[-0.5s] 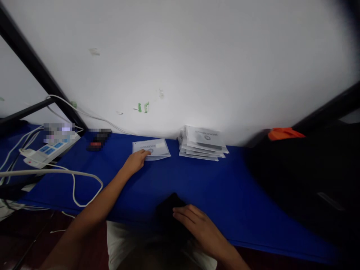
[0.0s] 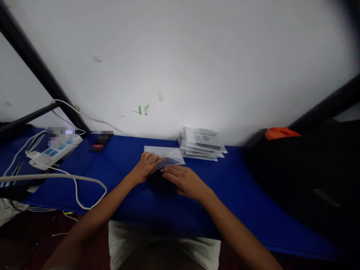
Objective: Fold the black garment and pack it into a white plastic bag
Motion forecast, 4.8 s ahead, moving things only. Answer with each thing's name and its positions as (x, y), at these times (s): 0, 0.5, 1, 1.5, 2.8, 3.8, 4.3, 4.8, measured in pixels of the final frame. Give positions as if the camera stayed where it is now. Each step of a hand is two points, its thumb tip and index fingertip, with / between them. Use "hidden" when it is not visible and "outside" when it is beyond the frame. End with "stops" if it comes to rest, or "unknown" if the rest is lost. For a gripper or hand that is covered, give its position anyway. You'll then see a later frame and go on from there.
white translucent plastic bag: (164, 157) (163, 157) (163, 162) (168, 164) (167, 166) (156, 171) (164, 173) (179, 175)
left hand: (157, 169)/(165, 158) (151, 174)/(169, 160) (155, 182)/(175, 162) (161, 183)/(177, 172) (158, 173)/(165, 176) (150, 170)/(153, 171) (156, 172)/(162, 170) (156, 167)/(150, 172)
right hand: (173, 183)/(162, 179) (174, 174)/(164, 161) (163, 178)/(157, 169) (163, 175)/(160, 165) (163, 175)/(162, 174) (165, 180)/(161, 165) (169, 178)/(166, 171) (185, 179)/(184, 178)

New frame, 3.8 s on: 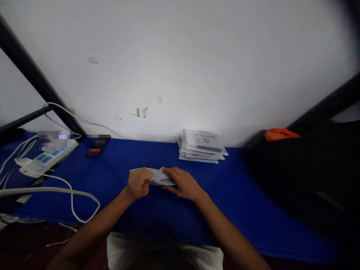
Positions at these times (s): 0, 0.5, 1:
white translucent plastic bag: (156, 177) (164, 178) (181, 181)
left hand: (150, 177)/(154, 177) (157, 178)/(163, 176) (156, 172)/(150, 177)
right hand: (166, 185)/(162, 170) (170, 183)/(166, 175) (187, 185)/(186, 184)

